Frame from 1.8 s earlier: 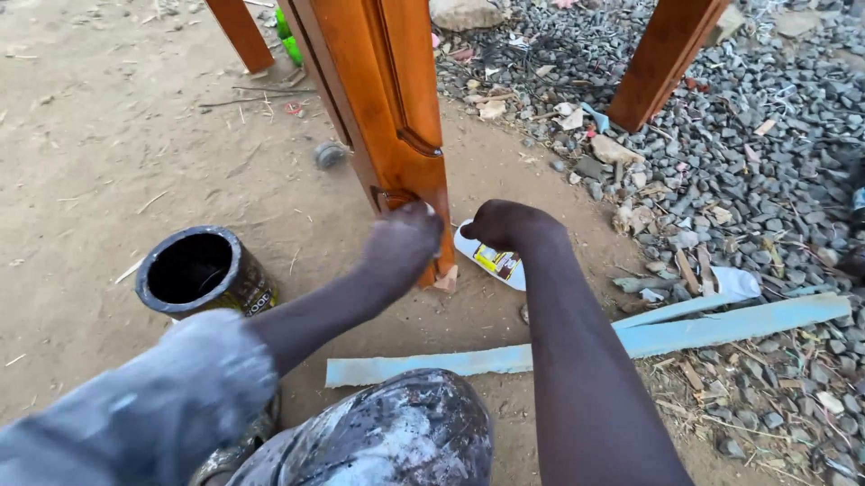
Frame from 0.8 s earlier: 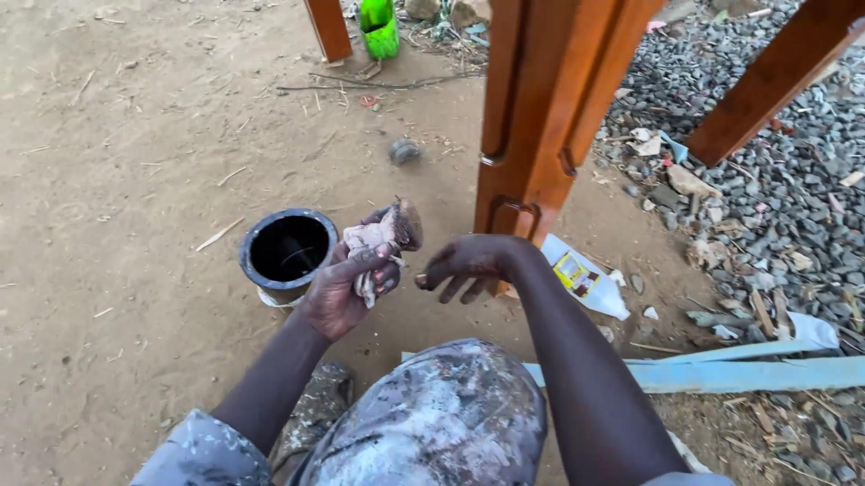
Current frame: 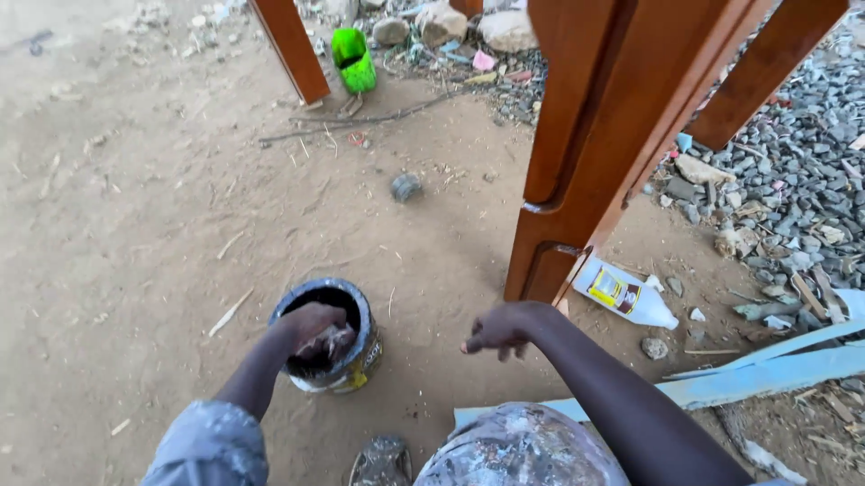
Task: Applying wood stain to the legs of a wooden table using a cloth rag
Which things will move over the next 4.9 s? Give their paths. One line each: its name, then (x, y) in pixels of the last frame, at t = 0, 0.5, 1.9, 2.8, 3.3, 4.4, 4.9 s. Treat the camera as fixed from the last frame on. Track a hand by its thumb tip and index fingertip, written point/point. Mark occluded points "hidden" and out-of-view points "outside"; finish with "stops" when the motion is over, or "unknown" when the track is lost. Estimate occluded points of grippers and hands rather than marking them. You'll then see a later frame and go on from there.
stained cloth rag: (328, 343) (618, 272) (605, 189) (677, 48) outside outside (785, 51)
left hand: (342, 323)/(335, 326) (617, 302)/(642, 272) (594, 198)/(585, 197) (652, 83)/(683, 10) (746, 38)/outside (749, 66)/outside (741, 127)/(789, 28)
right hand: (465, 349)/(475, 342) (611, 317)/(630, 329) (680, 292)/(731, 309) (672, 281)/(698, 295) (701, 279)/(685, 268) (653, 263)/(649, 252) (665, 272)/(661, 260)

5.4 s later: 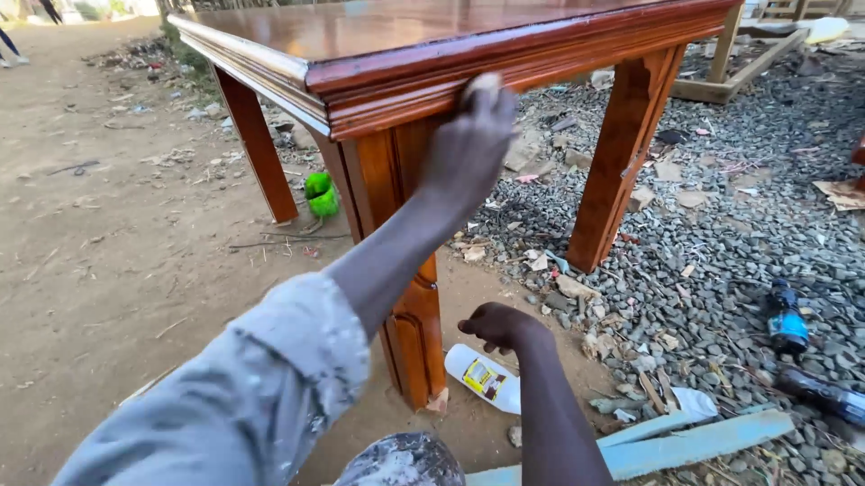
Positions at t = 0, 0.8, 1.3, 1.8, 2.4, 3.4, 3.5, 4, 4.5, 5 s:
stained cloth rag: (482, 89) (435, 116) (300, 215) (343, 221) (284, 314) (221, 419) (214, 379) (286, 153) (288, 144) (306, 183)
left hand: (512, 122)/(505, 98) (440, 140)/(454, 109) (296, 188)/(304, 183) (335, 202)/(341, 219) (285, 296)/(287, 301) (236, 395)/(229, 405) (232, 365)/(202, 376) (297, 161)/(289, 150) (301, 138)/(298, 133) (311, 173)/(321, 167)
right hand: (459, 324)/(472, 327) (434, 320)/(443, 347) (317, 354)/(341, 360) (363, 402)/(377, 402) (339, 406)/(357, 406) (278, 380)/(303, 372) (265, 359)/(288, 356) (272, 310)/(288, 308) (290, 283)/(310, 299) (341, 263)/(357, 285)

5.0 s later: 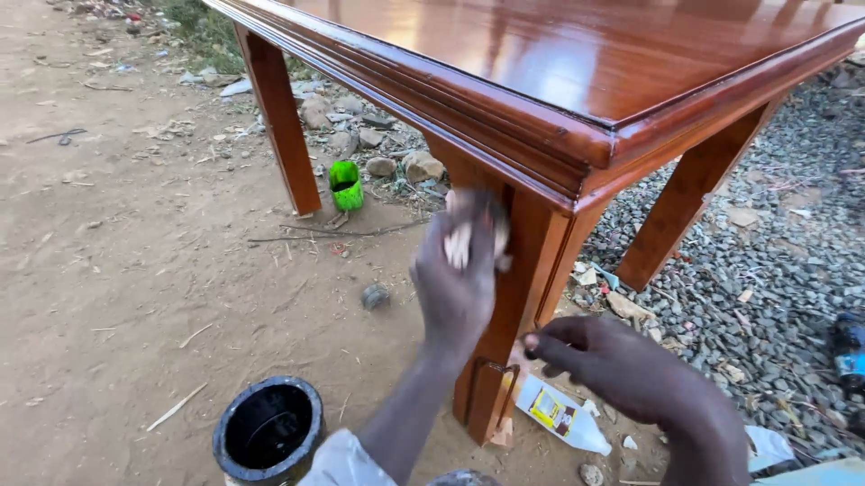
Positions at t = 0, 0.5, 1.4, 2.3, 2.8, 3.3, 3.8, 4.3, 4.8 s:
stained cloth rag: (472, 232) (501, 320) (556, 348) (531, 300) (537, 330) (558, 320) (525, 458) (477, 389) (486, 395)
left hand: (489, 225)/(484, 211) (521, 329)/(522, 316) (565, 371)/(561, 367) (521, 333)/(524, 345) (537, 347)/(540, 349) (561, 335)/(564, 331) (534, 481)/(535, 460) (492, 384)/(489, 383) (498, 390)/(494, 390)
right hand: (525, 340)/(523, 358) (574, 327)/(571, 329) (573, 360)/(578, 365) (597, 384)/(594, 383) (617, 408)/(615, 395) (606, 408)/(604, 401) (583, 420)/(585, 421) (550, 422)/(561, 415) (546, 423)/(548, 420)

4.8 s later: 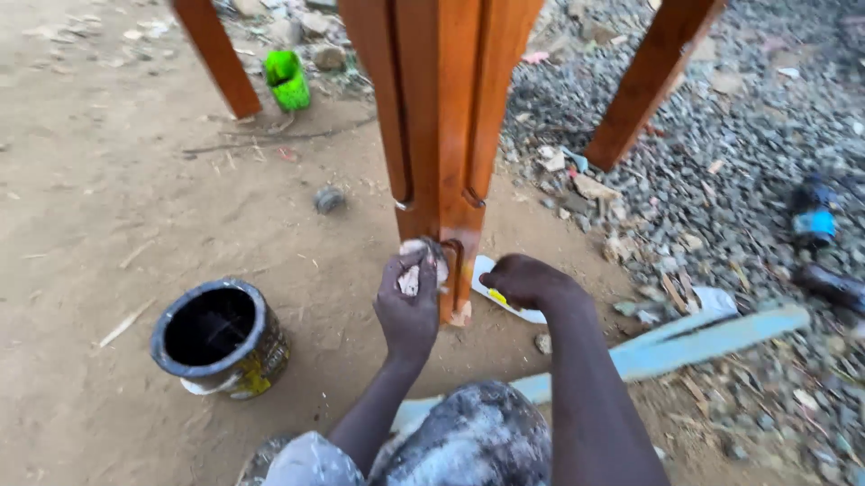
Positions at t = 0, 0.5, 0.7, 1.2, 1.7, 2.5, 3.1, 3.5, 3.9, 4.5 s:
stained cloth rag: (420, 266) (448, 279) (471, 258) (405, 261) (407, 247) (246, 301) (191, 320) (216, 321) (275, 327) (376, 337)
left hand: (432, 259)/(428, 260) (470, 300)/(461, 279) (473, 286)/(487, 253) (415, 264)/(408, 248) (404, 224)/(398, 231) (257, 300)/(253, 282) (189, 327)/(199, 311) (229, 320)/(226, 314) (253, 326)/(250, 327) (380, 323)/(383, 322)
right hand: (485, 289)/(491, 289) (479, 293)/(483, 290) (507, 286)/(507, 288) (474, 299)/(482, 299) (434, 300)/(452, 301) (366, 339)/(381, 338) (306, 367)/(322, 367) (290, 374)/(297, 370) (298, 367)/(304, 362) (417, 379)/(438, 383)

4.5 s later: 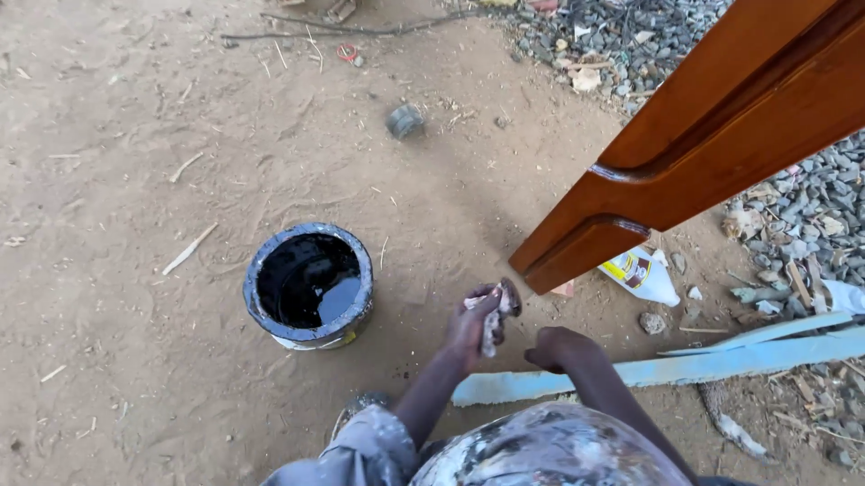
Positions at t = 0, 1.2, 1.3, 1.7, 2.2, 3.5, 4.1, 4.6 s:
stained cloth rag: (492, 311) (530, 288) (540, 274) (496, 300) (507, 300) (686, 221) (760, 152) (435, 253)
left hand: (501, 297)/(497, 293) (527, 303)/(523, 280) (532, 263)/(538, 266) (502, 285)/(499, 294) (494, 287)/(512, 290) (727, 196)/(699, 185) (798, 93)/(785, 107) (447, 246)/(439, 246)
right hand: (524, 355)/(542, 359) (544, 327)/(541, 334) (543, 328)/(543, 333) (547, 328)/(547, 327) (565, 332)/(564, 335) (727, 211)/(719, 226) (762, 263)/(766, 291) (527, 322)/(523, 324)

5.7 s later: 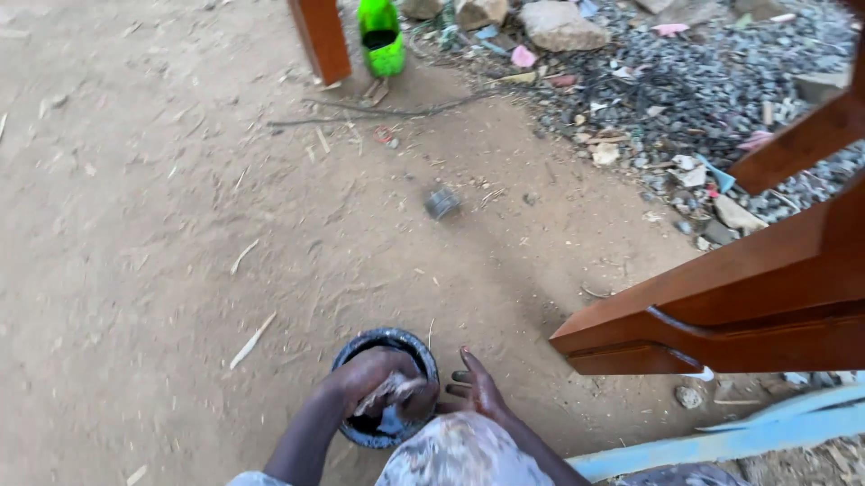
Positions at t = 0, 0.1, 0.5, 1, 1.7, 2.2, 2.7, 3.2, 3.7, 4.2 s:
stained cloth rag: (399, 394) (443, 316) (730, 226) (774, 194) (636, 286) (609, 305) (598, 297) (513, 343) (402, 377) (397, 421)
left hand: (414, 374)/(411, 388) (451, 296)/(461, 304) (747, 211)/(742, 213) (818, 193)/(811, 200) (642, 296)/(651, 286) (614, 304)/(608, 302) (618, 290)/(619, 290) (530, 349)/(529, 344) (402, 382)/(395, 380) (406, 392)/(409, 408)
right hand: (466, 350)/(462, 352) (494, 333)/(481, 345) (596, 342)/(600, 332) (637, 353)/(630, 345) (621, 354)/(620, 341) (609, 374)/(615, 367) (609, 375)/(617, 362) (612, 396)/(621, 391) (464, 379)/(475, 369) (482, 353)/(494, 347)

